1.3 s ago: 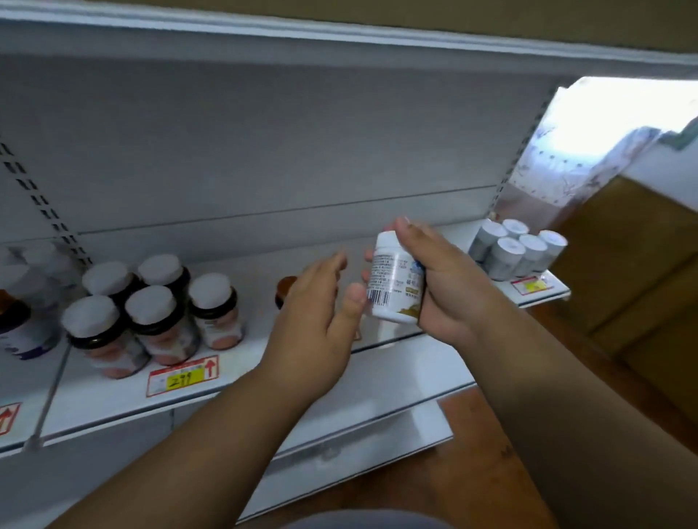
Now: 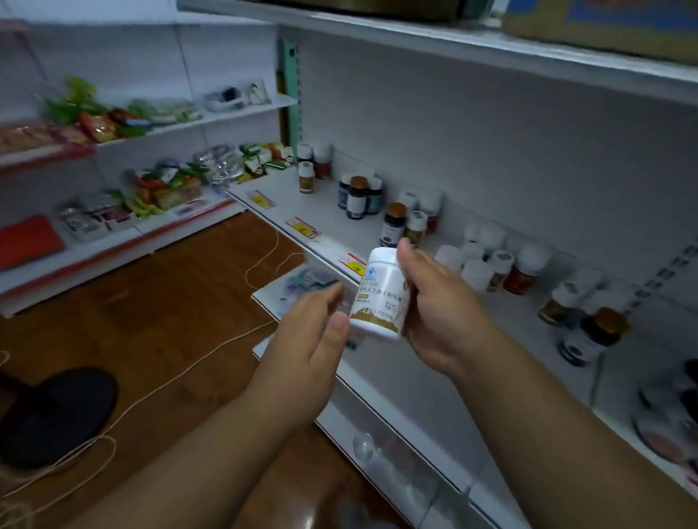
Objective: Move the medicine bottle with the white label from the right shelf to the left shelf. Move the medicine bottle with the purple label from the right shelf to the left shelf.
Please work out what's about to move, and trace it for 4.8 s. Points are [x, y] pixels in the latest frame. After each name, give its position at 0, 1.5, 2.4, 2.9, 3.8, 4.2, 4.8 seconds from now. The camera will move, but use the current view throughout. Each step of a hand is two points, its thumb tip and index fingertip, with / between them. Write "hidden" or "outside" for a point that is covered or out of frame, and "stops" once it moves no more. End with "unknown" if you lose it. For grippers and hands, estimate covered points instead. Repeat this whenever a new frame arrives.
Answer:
white bottle with white and gold label: [383, 292] [267, 172] stops
dark bottle with purple label and copper cap: [591, 336] [591, 336] [591, 336] [591, 336] [593, 327] [599, 322] outside
left hand: [342, 312]/[347, 279] [242, 183]/[252, 176] [274, 202]/[293, 203] [387, 313]/[414, 304] [561, 338]/[570, 319] [598, 329]/[567, 288] outside
right hand: [395, 243]/[376, 255] [254, 164]/[261, 158] [297, 180]/[312, 176] [421, 304]/[446, 298] [571, 334]/[605, 309] [601, 313]/[611, 296] outside

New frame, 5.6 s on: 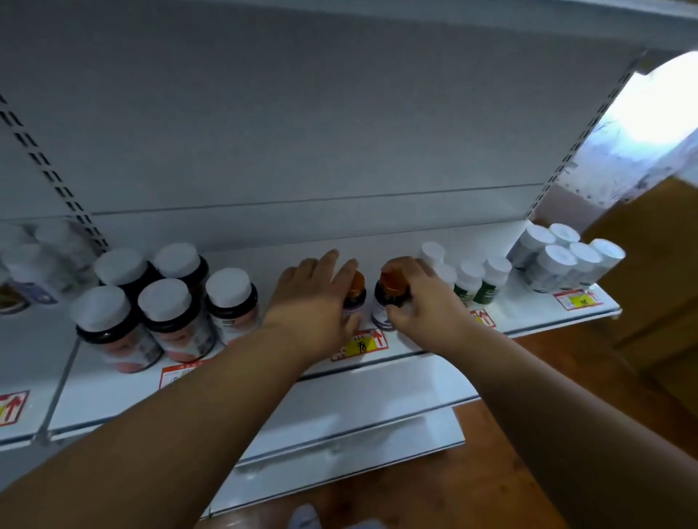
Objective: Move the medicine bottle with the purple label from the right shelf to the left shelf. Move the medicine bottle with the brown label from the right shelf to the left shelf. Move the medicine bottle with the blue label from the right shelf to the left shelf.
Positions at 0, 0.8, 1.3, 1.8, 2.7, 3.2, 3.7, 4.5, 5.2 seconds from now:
dark bottle with purple label and copper cap: [389, 298] [384, 293] [357, 297] stops
small white bottle with orange-brown and green label: [8, 294] [8, 294] [8, 294] [8, 294] outside outside outside outside outside
white bottle with blue label: [41, 275] [41, 275] [41, 275] [41, 275] [41, 275] [41, 275] [41, 275] [38, 273] outside
left hand: [359, 314]/[353, 256] [347, 314]/[346, 263] [333, 316]/[310, 270] outside outside outside outside outside outside
right hand: [387, 305]/[383, 267] [379, 304]/[374, 275] [341, 279]/[335, 240] outside outside outside outside [1, 277]/[27, 246] outside

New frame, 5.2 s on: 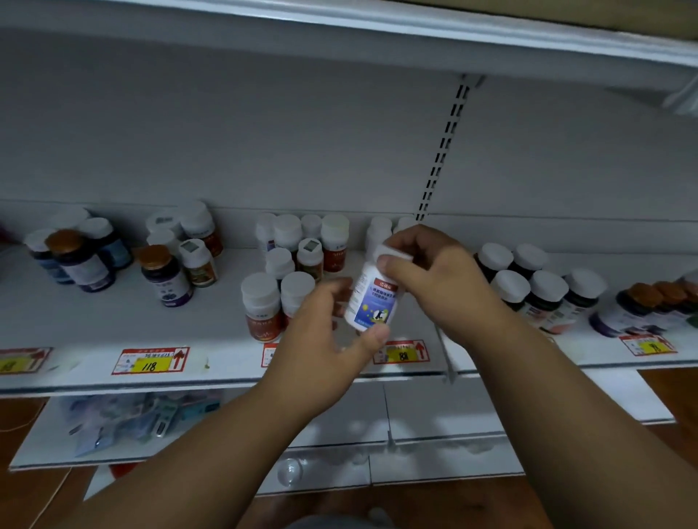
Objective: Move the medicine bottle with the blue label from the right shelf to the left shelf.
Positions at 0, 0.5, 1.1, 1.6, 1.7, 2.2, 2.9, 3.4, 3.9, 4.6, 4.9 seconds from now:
white bottle with blue label: [374, 290] [219, 349] [99, 323] [128, 316] stops
white bottle with blue label: [407, 225] [407, 225] [407, 225] [407, 225] [407, 225] [407, 225] [407, 225] [404, 237] [398, 245] [296, 260] [186, 291]
left hand: [387, 328]/[368, 283] [228, 380]/[194, 330] [60, 377]/[48, 319] [92, 349]/[98, 306] [94, 351]/[103, 309] [70, 351]/[69, 330] [284, 310]/[279, 290] [353, 275]/[349, 254] [380, 257]/[374, 240] [250, 255]/[270, 248] [107, 293]/[118, 276]
right hand: [378, 262]/[383, 256] [195, 342]/[202, 315] [71, 317]/[78, 280] [108, 316]/[116, 295] [108, 316]/[118, 294] [114, 299]/[123, 281] [303, 284]/[306, 269] [397, 237]/[404, 218] [407, 238]/[412, 230] [297, 225]/[297, 215] [161, 279]/[176, 257]

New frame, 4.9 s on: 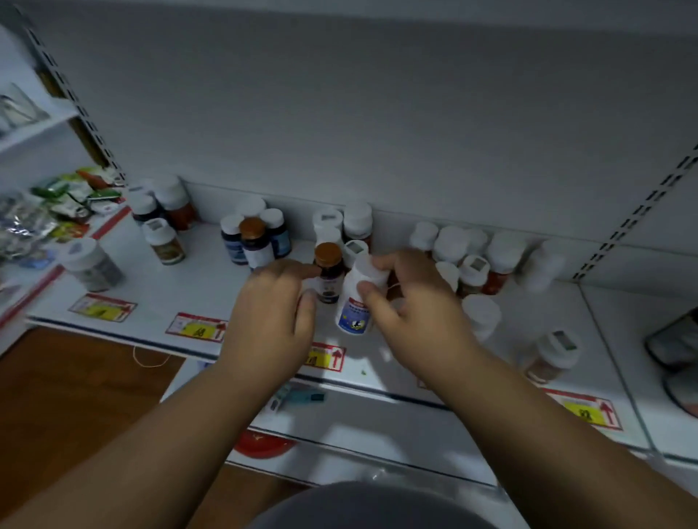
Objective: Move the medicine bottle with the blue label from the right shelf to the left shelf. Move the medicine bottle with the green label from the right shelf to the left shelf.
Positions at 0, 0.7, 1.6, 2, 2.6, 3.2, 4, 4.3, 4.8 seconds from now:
white bottle with blue label: [296, 308] [291, 308] [282, 303] stops
white bottle with blue label: [359, 294] [325, 310] [314, 307] stops
white bottle with blue label: [540, 267] [540, 267] [540, 267] [542, 262] [560, 257] [369, 303] [350, 318] hidden hidden
left hand: [310, 290]/[314, 273] [277, 320]/[287, 290] [424, 282]/[427, 261] [541, 275]/[534, 260] [541, 246]/[528, 251] [308, 304]/[312, 290] [309, 303]/[320, 281] [368, 278]/[379, 267] [397, 266]/[403, 260]
right hand: [362, 285]/[374, 264] [316, 307]/[327, 291] [474, 264]/[480, 250] [547, 256]/[556, 239] [601, 224]/[592, 220] [360, 285]/[369, 269] [342, 301]/[350, 290] [444, 254]/[447, 246] [434, 271]/[443, 258]

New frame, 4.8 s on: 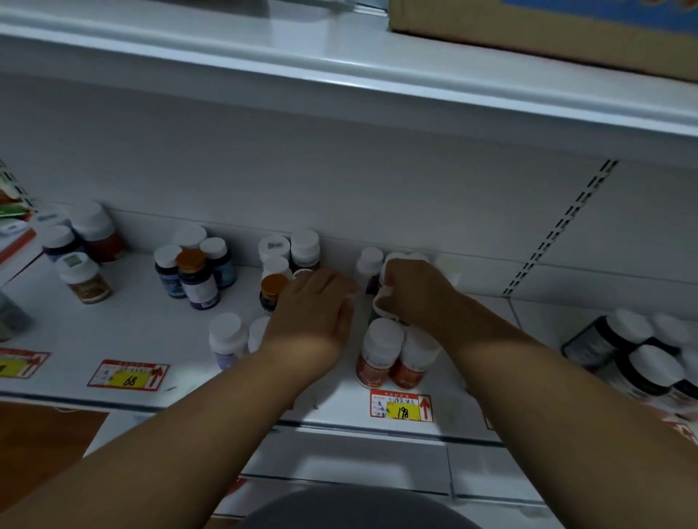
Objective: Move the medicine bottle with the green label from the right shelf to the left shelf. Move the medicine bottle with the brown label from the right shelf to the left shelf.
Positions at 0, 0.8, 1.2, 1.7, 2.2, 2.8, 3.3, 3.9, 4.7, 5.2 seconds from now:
white bottle with green label: [385, 302] [426, 378] outside outside outside outside outside hidden hidden hidden
left hand: [345, 300]/[351, 292] [432, 379]/[419, 323] outside outside outside outside outside outside [677, 471]/[628, 440] [482, 367]/[454, 344]
right hand: [382, 297]/[390, 284] [434, 298]/[443, 325] outside outside outside outside outside outside [695, 418]/[680, 395] [423, 307]/[423, 299]

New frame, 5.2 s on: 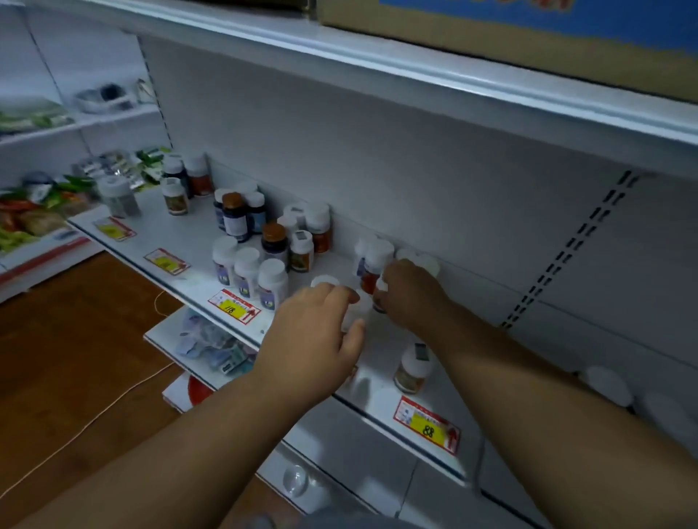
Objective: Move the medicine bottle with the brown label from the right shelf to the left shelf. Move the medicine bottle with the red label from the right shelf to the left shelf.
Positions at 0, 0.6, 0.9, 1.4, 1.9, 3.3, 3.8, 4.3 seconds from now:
small white bottle with orange-brown and green label: [413, 369] [413, 369] [415, 366] [420, 374] [420, 374] hidden [385, 355] [385, 355]
small white bottle with orange-brown and green label: [382, 292] [393, 285] [461, 323] [440, 383] [443, 381] hidden hidden [293, 266]
white-capped bottle with red label: [426, 268] [426, 268] [426, 268] [426, 268] [426, 268] [368, 301] [369, 311] [359, 321]
left hand: [360, 318]/[355, 298] [339, 302]/[350, 286] [395, 360]/[412, 341] [383, 379]/[410, 367] [387, 379]/[413, 371] [320, 269]/[343, 272] [337, 332]/[360, 296] [324, 308]/[353, 290]
right hand: [381, 288]/[389, 285] [407, 281]/[420, 277] [484, 303]/[489, 306] [440, 386]/[450, 370] [437, 385]/[443, 367] [392, 252]/[398, 255] [366, 298]/[393, 281] [357, 312]/[383, 297]

